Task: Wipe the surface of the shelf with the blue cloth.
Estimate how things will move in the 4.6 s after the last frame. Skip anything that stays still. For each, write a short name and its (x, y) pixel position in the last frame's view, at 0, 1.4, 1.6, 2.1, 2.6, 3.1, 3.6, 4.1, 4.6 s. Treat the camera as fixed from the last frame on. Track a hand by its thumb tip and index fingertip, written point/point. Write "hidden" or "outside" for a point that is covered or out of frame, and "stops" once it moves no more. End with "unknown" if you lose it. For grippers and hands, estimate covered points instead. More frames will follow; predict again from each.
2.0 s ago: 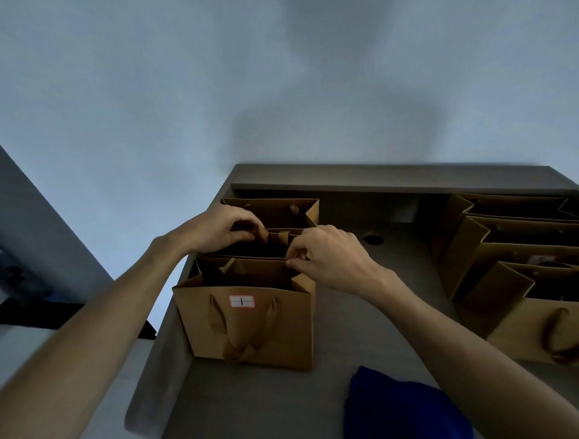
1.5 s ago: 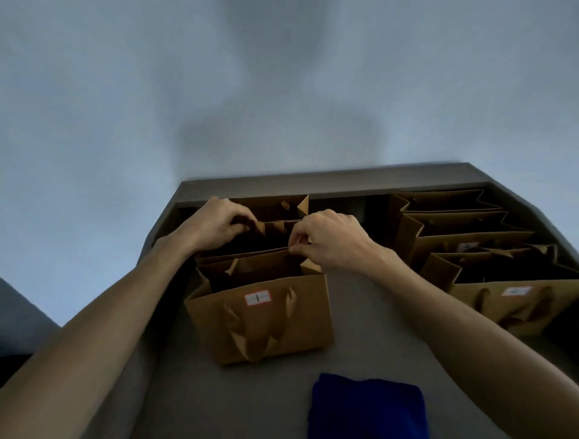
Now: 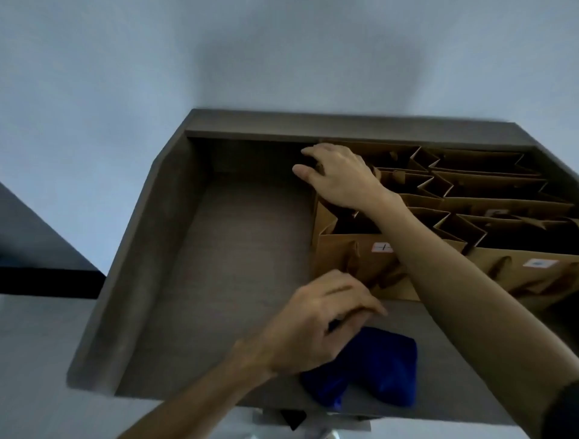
blue cloth: (366, 364) (250, 277) (250, 305) (273, 237) (216, 281) (224, 241) (214, 212) (218, 191) (256, 201)
left hand: (362, 312)/(374, 303) (267, 289)/(265, 261) (268, 321)/(266, 289) (287, 250)/(286, 226) (228, 291)/(226, 263) (234, 253)/(227, 229) (223, 226)/(225, 200) (250, 186)/(242, 167) (292, 199)/(293, 180)
right hand: (297, 165)/(304, 146) (296, 176)/(298, 175) (297, 176)/(297, 177) (296, 176)/(297, 177) (296, 177)/(296, 175) (296, 178)/(295, 177) (295, 175)/(291, 177) (297, 177)/(294, 180) (298, 176)/(295, 181)

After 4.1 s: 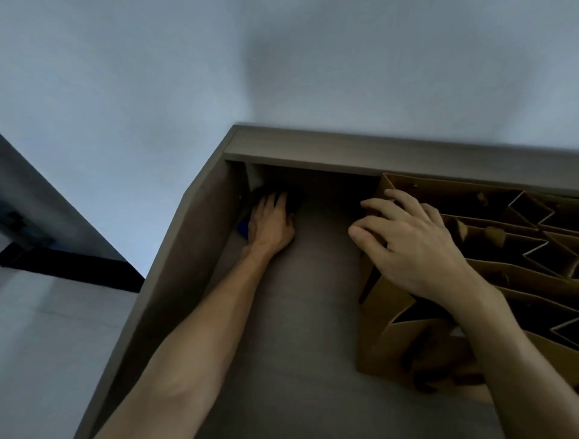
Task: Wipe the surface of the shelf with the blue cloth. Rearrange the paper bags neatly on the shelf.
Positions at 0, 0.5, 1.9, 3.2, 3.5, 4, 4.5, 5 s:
blue cloth: (253, 217) (295, 235) (293, 381) outside (422, 373) (466, 121) (443, 136) (452, 139)
left hand: (290, 214)/(282, 191) (338, 236)/(340, 212) (312, 410)/(318, 361) outside/(344, 409) (360, 395)/(402, 316) (423, 130)/(460, 92) (399, 150)/(432, 111) (444, 241)/(465, 235)
right hand: (354, 228)/(346, 225) (355, 226)/(348, 226) (350, 229)/(348, 223) outside/(359, 415) (492, 419)/(461, 333) (499, 136)/(484, 97) (468, 155)/(457, 122) (562, 349)/(522, 310)

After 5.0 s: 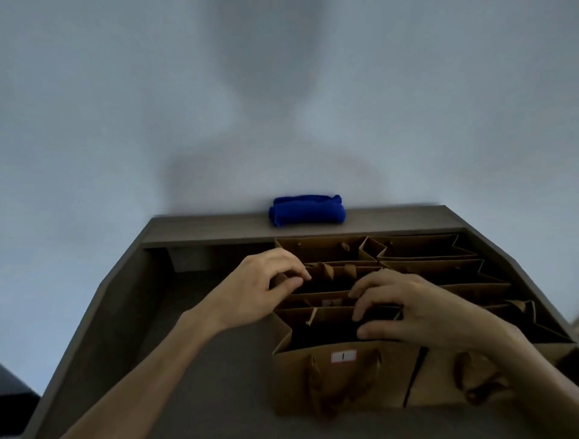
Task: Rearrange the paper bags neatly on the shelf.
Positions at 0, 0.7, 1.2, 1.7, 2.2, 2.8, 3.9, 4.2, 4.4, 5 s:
brown paper bag labeled 1: (344, 367) (340, 369) (343, 378) (343, 378) (350, 385) (347, 388) (342, 366) (330, 366) (309, 370) (347, 362)
brown paper bag labeled 2: (330, 290) (330, 290) (336, 299) (339, 292) (353, 308) (354, 308) (333, 286) (315, 288) (302, 288) (331, 284)
brown paper bag labeled 3: (324, 251) (324, 251) (324, 251) (324, 251) (324, 251) (319, 262) (329, 255) (321, 256) (318, 256) (332, 253)
left hand: (300, 281)/(312, 274) (308, 277)/(321, 271) (316, 296)/(323, 271) (319, 292)/(317, 259) (330, 311)/(324, 273) (331, 316)/(324, 277) (308, 272)/(314, 265) (296, 272)/(304, 268) (282, 270)/(295, 262) (309, 271)/(317, 265)
right hand: (366, 334)/(353, 317) (355, 337)/(350, 336) (356, 286)/(347, 280) (341, 272)/(338, 271) (355, 282)/(346, 279) (334, 247)/(332, 247) (362, 304)/(355, 296) (345, 303)/(339, 301) (325, 308)/(319, 306) (362, 300)/(357, 297)

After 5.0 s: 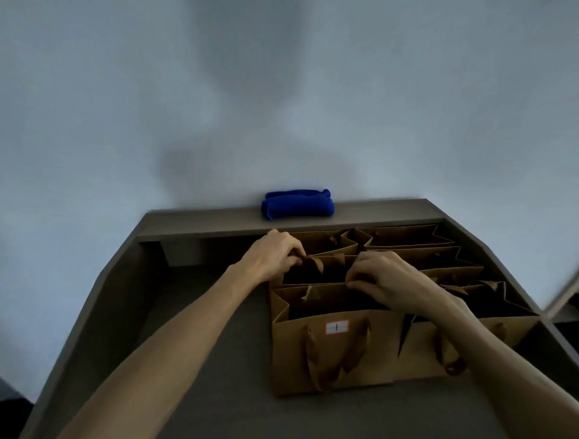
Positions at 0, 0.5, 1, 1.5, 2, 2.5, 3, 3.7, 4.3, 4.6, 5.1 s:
brown paper bag labeled 1: (337, 342) (329, 353) (236, 348) (175, 367) (168, 364) stops
brown paper bag labeled 2: (321, 272) (310, 279) (224, 272) (174, 289) (176, 294) stops
brown paper bag labeled 3: (321, 243) (308, 248) (225, 242) (188, 257) (195, 256) stops
brown paper bag labeled 4: (461, 339) (461, 339) (461, 339) (461, 339) (461, 339) (461, 339) (500, 341) (529, 364) (527, 362) (522, 357) (527, 359)
brown paper bag labeled 5: (434, 265) (434, 265) (434, 265) (434, 265) (434, 265) (434, 265) (434, 265) (434, 265) (406, 276) (412, 276) (406, 282)
brown paper bag labeled 6: (403, 237) (403, 237) (403, 237) (403, 237) (403, 237) (403, 237) (403, 237) (403, 237) (403, 237) (403, 237) (410, 246)
left hand: (300, 259)/(308, 253) (287, 264)/(295, 260) (196, 261)/(205, 255) (152, 278)/(163, 272) (178, 266)/(185, 258) (328, 275)/(337, 267) (432, 288)/(445, 282) (445, 285)/(453, 278) (416, 266)/(417, 263) (431, 292)/(436, 291) (390, 243)/(390, 238)
right hand: (350, 283)/(345, 281) (338, 287)/(333, 286) (247, 286)/(243, 286) (188, 304)/(185, 302) (221, 304)/(213, 295) (427, 296)/(419, 293) (476, 303)/(467, 302) (483, 310)/(471, 306) (481, 306)/(469, 300) (475, 291)/(457, 279) (481, 299)/(467, 298)

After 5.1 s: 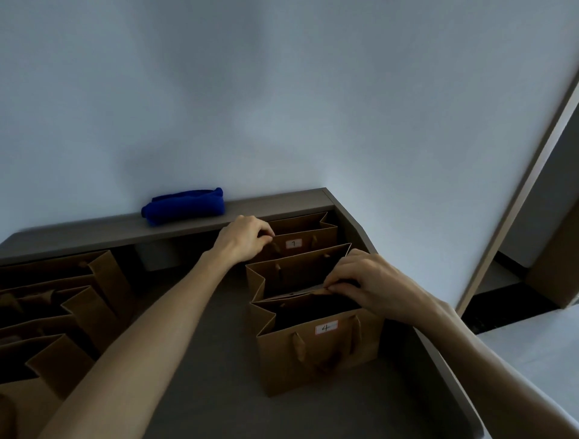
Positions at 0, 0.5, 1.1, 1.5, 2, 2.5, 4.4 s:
brown paper bag labeled 4: (318, 341) (321, 341) (319, 337) (321, 338) (311, 337) (204, 347) (189, 352)
brown paper bag labeled 5: (299, 273) (299, 273) (296, 269) (293, 270) (289, 268) (194, 275) (185, 283)
brown paper bag labeled 6: (297, 237) (299, 237) (302, 234) (298, 238) (297, 239) (204, 244) (177, 250)
left hand: (271, 237)/(275, 231) (271, 243)/(276, 240) (278, 238)/(283, 234) (279, 251)/(285, 249) (267, 258)/(272, 253) (168, 265)/(175, 257) outside
right hand: (330, 283)/(322, 284) (328, 278)/(320, 278) (324, 271)/(316, 274) (317, 268)/(310, 270) (312, 274)/(305, 277) (207, 282)/(200, 284) (218, 260)/(208, 271)

